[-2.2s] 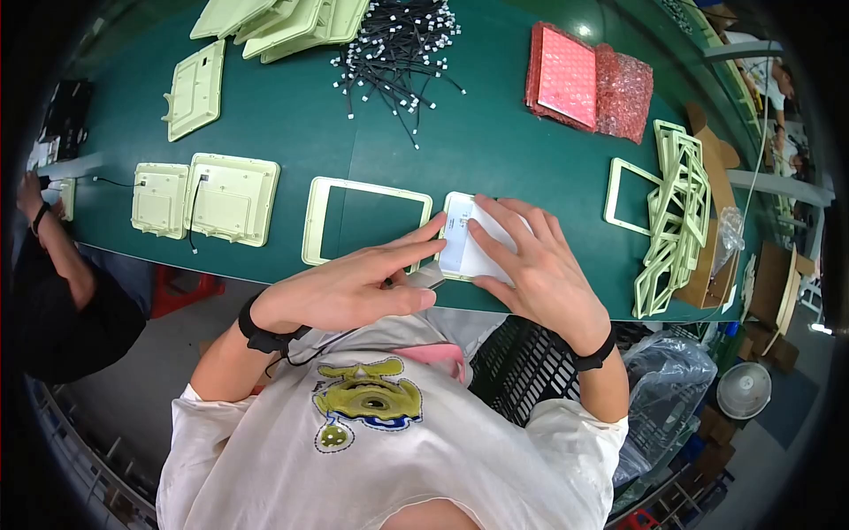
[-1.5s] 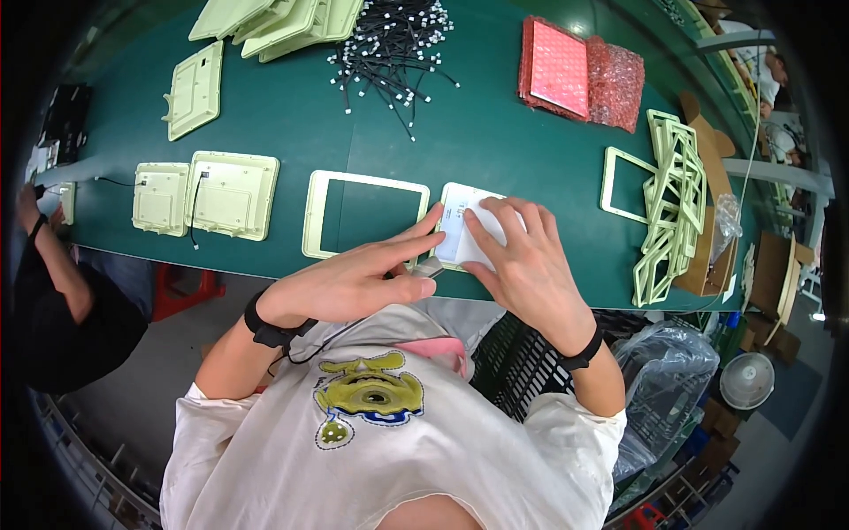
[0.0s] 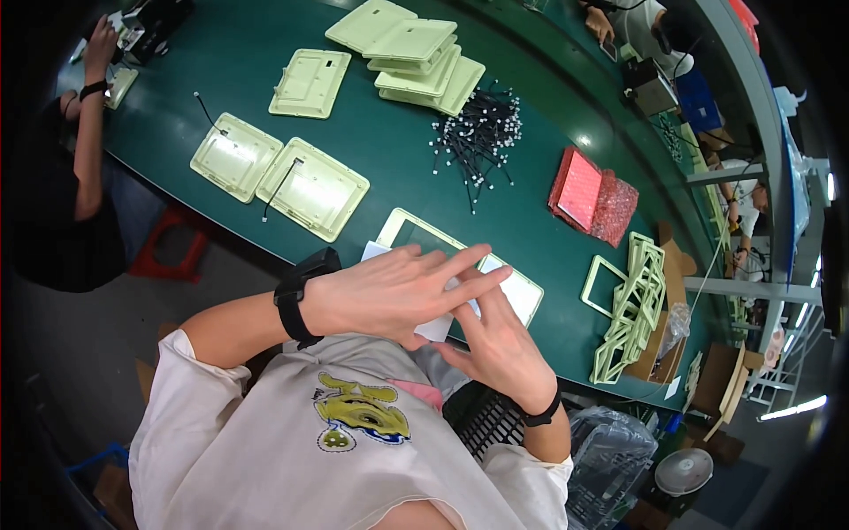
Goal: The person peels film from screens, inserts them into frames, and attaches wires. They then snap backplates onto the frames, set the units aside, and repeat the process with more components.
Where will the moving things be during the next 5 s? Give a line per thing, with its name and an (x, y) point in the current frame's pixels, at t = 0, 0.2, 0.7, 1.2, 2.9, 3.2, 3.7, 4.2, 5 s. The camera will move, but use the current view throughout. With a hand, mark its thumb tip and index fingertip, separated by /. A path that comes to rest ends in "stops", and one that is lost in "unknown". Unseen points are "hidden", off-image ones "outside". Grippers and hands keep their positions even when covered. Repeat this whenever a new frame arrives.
white screen panel: (422, 302) (437, 295) (434, 270) (423, 258) stops
black wire with white connectors: hidden hidden hidden hidden (469, 194) (472, 192) (494, 243) (516, 270) (522, 279)
left hand: (420, 337)/(496, 263) (398, 312)/(468, 244) (368, 289)/(372, 216) (381, 269)/(394, 214) (376, 262)/(392, 234) (414, 189)/(407, 184) (430, 166)/(412, 163) (440, 179)/(439, 179) (432, 220)/(439, 214)
right hand: (446, 346)/(447, 299) (457, 342)/(458, 294) (458, 314)/(441, 270) (451, 307)/(431, 262) (445, 309)/(450, 274) (474, 205)/(484, 209) (490, 239)/(485, 237) (511, 265)/(503, 259) (499, 277)/(500, 273)

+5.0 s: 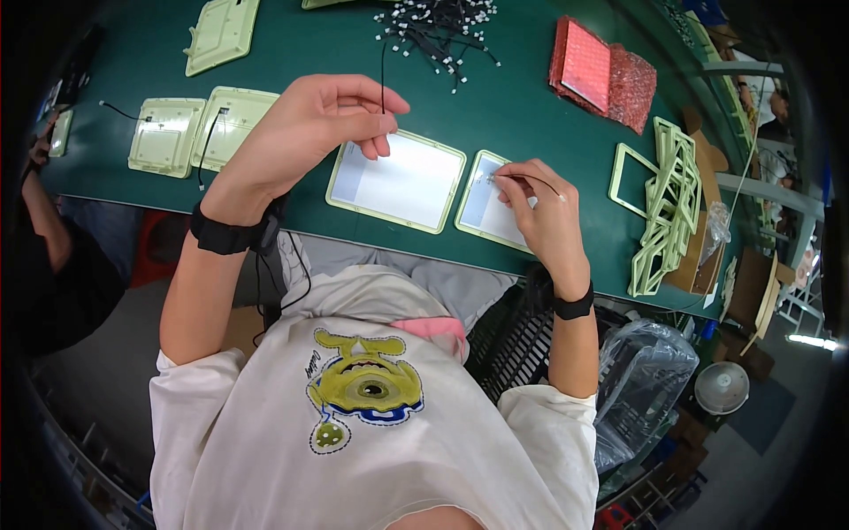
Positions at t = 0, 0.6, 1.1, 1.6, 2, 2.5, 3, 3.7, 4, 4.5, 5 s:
black wire with white connectors: (383, 82) (361, 86) (344, 111) (356, 135) (356, 136) (364, 144) (371, 141) (370, 153) stops
black wire with white connectors: (531, 179) (521, 183) (512, 172) (493, 206) (495, 203) (500, 199) (496, 201) (503, 192) (516, 191) stops
pale green backplate: (222, 33) (222, 33) (222, 33) (222, 33) (222, 33) (222, 33) (222, 33) (233, 31) (239, 28) (242, 50) (212, 31)
left hand: (390, 123)/(402, 114) (376, 128)/(388, 122) (364, 135)/(369, 124) (358, 138)/(364, 127) (355, 139)/(364, 128) (355, 138)/(364, 129) (355, 135)/(365, 123) (227, 28)/(199, 26) (214, 27)/(201, 26) (235, 22)/(215, 36) (204, 12)/(206, 10)
right hand: (503, 180)/(503, 175) (506, 182)/(505, 176) (508, 179)/(507, 174) (516, 186)/(506, 174) (516, 181)/(503, 168) (516, 177)/(504, 165) (515, 178)/(503, 166) (511, 187)/(507, 167) (556, 201)/(561, 179) (549, 177)/(556, 156) (541, 176)/(557, 146)

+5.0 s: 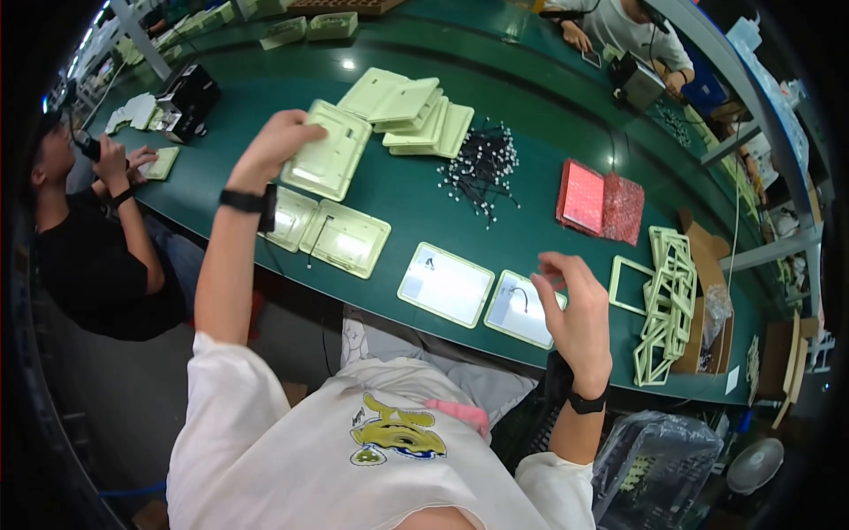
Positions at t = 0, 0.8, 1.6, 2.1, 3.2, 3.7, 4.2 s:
pale green plastic frame: (446, 284) (446, 284) (446, 284) (444, 288) (416, 275) (327, 223) hidden
black wire with white connectors: (430, 264) (430, 264) (430, 264) (436, 262) (400, 257) (307, 198) (301, 184)
pale green backplate: (326, 150) (452, 292) (439, 281) (444, 284) (415, 272) (328, 221) (324, 210)
pale green assembled unit with wire: (345, 238) (345, 238) (345, 238) (345, 238) (342, 233) (271, 209) (262, 201)
left hand: (324, 134)/(324, 132) (377, 249)/(385, 230) (406, 262)/(417, 226) (402, 304)/(432, 252) (388, 314)/(391, 239) (310, 237)/(289, 196) (366, 245)/(371, 234)
right hand: (537, 280)/(546, 259) (473, 335)/(480, 283) (456, 323)/(456, 274) (460, 329)/(455, 274) (441, 317)/(432, 265) (343, 264)/(340, 213) (414, 124)/(424, 102)

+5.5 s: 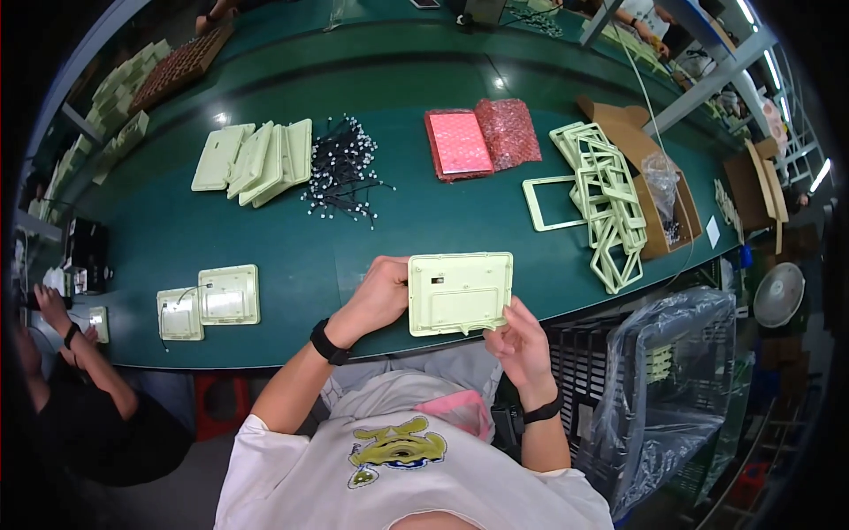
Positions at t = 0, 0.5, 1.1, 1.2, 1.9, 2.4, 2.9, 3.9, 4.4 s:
pale green plastic frame: (449, 281) (449, 281) (449, 281) (449, 281) (459, 291) (431, 294) hidden hidden hidden
black wire with white connectors: (431, 277) (431, 277) (431, 277) (431, 277) (437, 280) (409, 280) (234, 285) hidden hidden
pale green backplate: (459, 293) (459, 275) (450, 280) (453, 284) (458, 288) (433, 292) (290, 289) (209, 283) (209, 283)
pale green assembled unit with wire: (180, 314) (180, 314) (180, 314) (180, 314) (180, 314) (180, 314) (177, 316) (135, 305) (135, 305)
pale green plastic frame: (554, 203) (554, 203) (554, 203) (554, 203) (554, 203) (554, 203) (554, 203) (550, 202) (459, 241)
left hand: (427, 283)/(443, 273) (418, 273)/(433, 257) (420, 314)/(425, 256) (419, 324)/(428, 262) (424, 332)/(432, 257) (406, 331)/(407, 256) (224, 337)/(191, 317) (297, 322)/(304, 309) (448, 280)/(453, 217)
right hand: (509, 309)/(493, 304) (509, 287)/(501, 290) (496, 283)/(493, 296) (495, 292)/(498, 296) (489, 323)/(480, 277) (468, 322)/(456, 279) (327, 318)/(307, 275) (527, 217)/(541, 212) (518, 227)/(526, 215)

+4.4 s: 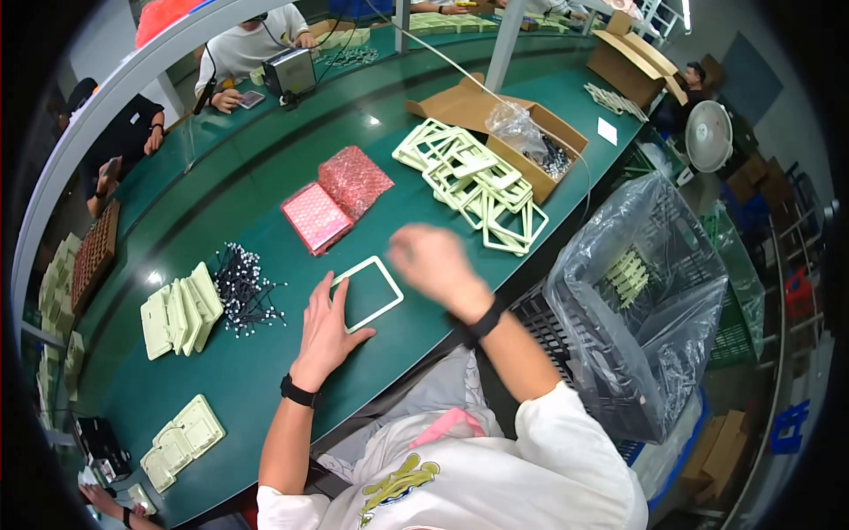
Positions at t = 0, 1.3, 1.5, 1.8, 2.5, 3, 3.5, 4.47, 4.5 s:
pale green plastic frame: (363, 294) (310, 398) stops
pale green plastic frame: hidden (384, 344) (368, 350) stops
pink bubble-wrap package: (316, 219) (316, 219) (316, 219) (316, 219) (309, 235) (310, 241) (309, 244) (306, 247) (274, 265)
white screen panel: hidden hidden hidden hidden hidden (332, 228) (352, 218) (374, 194) (335, 205)
left hand: (371, 331)/(344, 279) (306, 433)/(273, 382) (305, 435)/(271, 383) (292, 429)/(259, 385) (315, 213)/(285, 228) (303, 220)/(305, 219) (295, 228)/(283, 220) (348, 224)/(345, 224) (332, 223)/(335, 221)
right hand: (399, 255)/(401, 241) (338, 362)/(352, 348) (327, 364)/(346, 353) (330, 256)/(347, 237) (319, 261)/(328, 203) (335, 242)/(335, 207) (355, 240)/(358, 190) (399, 191)/(384, 191) (388, 200)/(376, 199)

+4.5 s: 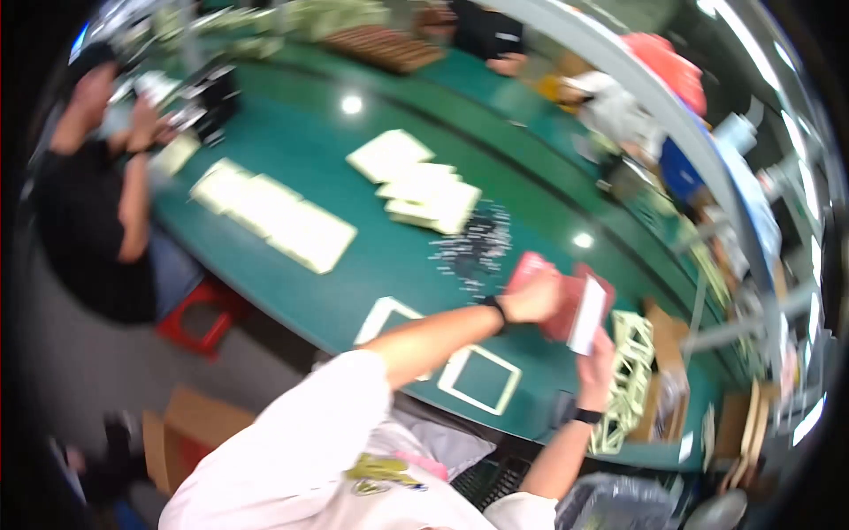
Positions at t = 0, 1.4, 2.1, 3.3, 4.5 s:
pink bubble-wrap package: (533, 282) (554, 306) stops
white screen panel: (586, 314) (491, 378) (509, 375) (513, 400) (492, 383)
white screen panel: hidden (478, 376) (468, 381) (433, 389) (437, 396)
left hand: (582, 323)/(581, 323) (498, 332)/(510, 355) (498, 341)/(502, 359) (440, 377)/(448, 393) (445, 391)/(456, 393)
right hand: (604, 356)/(600, 346) (489, 406)/(472, 363) (481, 402)/(496, 350) (508, 431)/(515, 389) (487, 414)/(495, 374)

